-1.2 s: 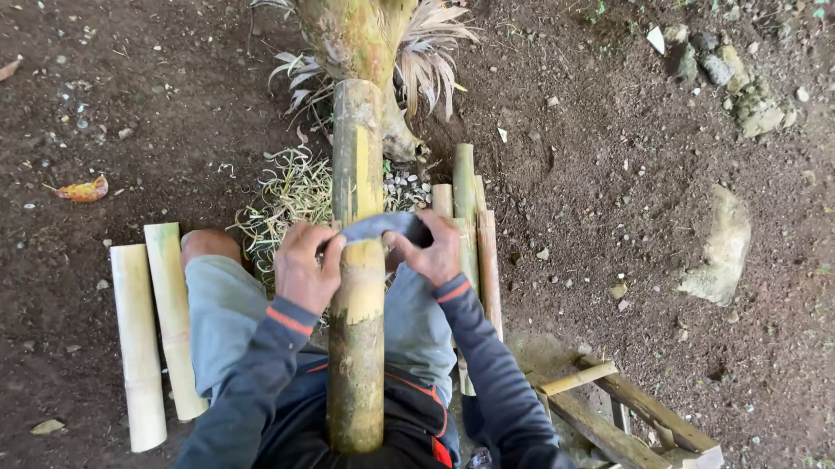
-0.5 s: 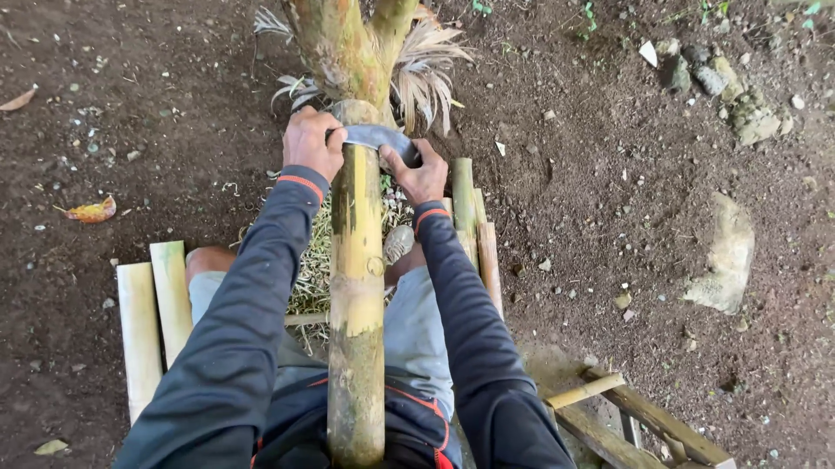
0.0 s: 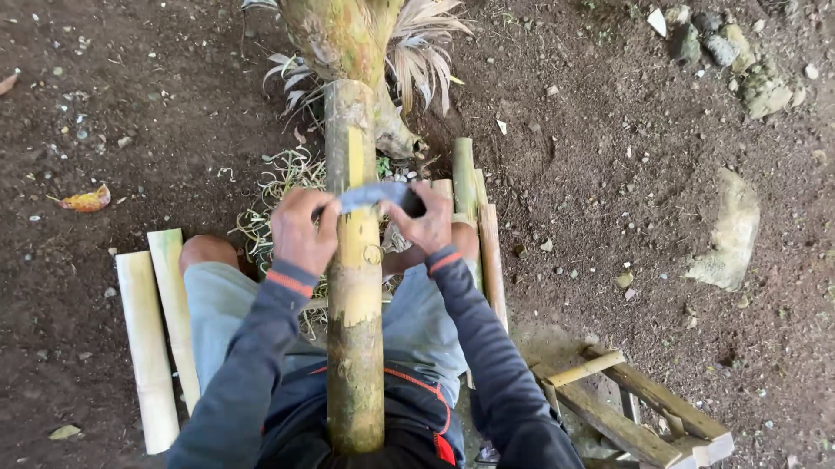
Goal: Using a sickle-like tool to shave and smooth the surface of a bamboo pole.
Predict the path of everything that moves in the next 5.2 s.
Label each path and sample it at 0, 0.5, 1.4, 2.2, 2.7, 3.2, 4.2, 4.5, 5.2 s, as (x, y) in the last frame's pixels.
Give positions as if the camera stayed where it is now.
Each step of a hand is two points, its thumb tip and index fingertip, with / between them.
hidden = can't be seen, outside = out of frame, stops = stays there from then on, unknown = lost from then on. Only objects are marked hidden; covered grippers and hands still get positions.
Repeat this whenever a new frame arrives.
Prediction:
curved sickle-like blade: (378, 194) (372, 124) (377, 154) (380, 227) (395, 266) (383, 198) (372, 118) (372, 143) (364, 110)
left hand: (333, 205)/(330, 210) (331, 127)/(326, 125) (339, 158)/(332, 159) (332, 243)/(333, 251) (353, 292)/(348, 296) (341, 204)/(337, 205) (328, 122)/(323, 117) (326, 150)/(323, 148) (321, 120)/(317, 117)
right hand: (386, 204)/(410, 192) (376, 138)/(405, 132) (382, 167)/(402, 163) (379, 241)/(399, 229) (400, 276)/(420, 263) (386, 210)/(422, 213) (374, 129)/(407, 115) (374, 152)/(410, 140) (364, 124)/(399, 116)

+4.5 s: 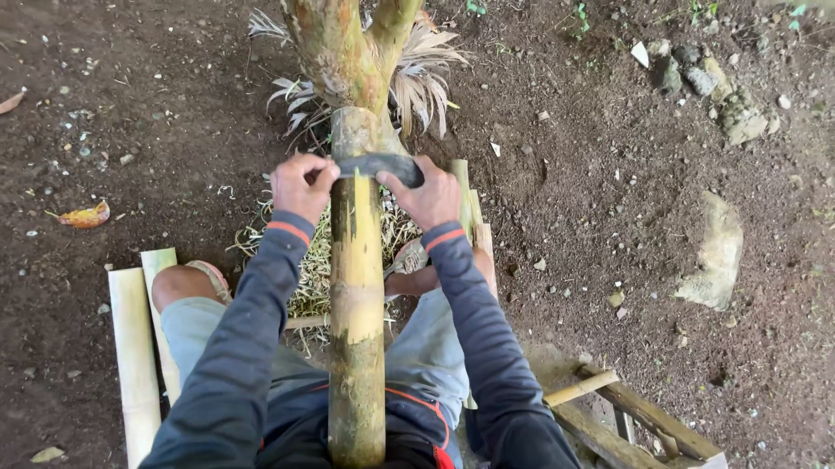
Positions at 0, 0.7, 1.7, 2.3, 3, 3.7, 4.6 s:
curved sickle-like blade: (377, 164) (370, 133) (371, 183) (366, 139) (374, 207) (375, 199) (381, 270)
left hand: (333, 169)/(330, 168) (329, 142)/(324, 139) (329, 199)/(325, 203) (328, 147)/(320, 143) (331, 222)/(326, 226) (334, 209)/(326, 212) (362, 281)/(360, 271)
right hand: (380, 172)/(413, 162) (371, 147)/(403, 139) (370, 196)/(400, 179) (366, 150)/(404, 141) (374, 219)/(406, 213) (375, 214)/(404, 199) (370, 281)/(396, 263)

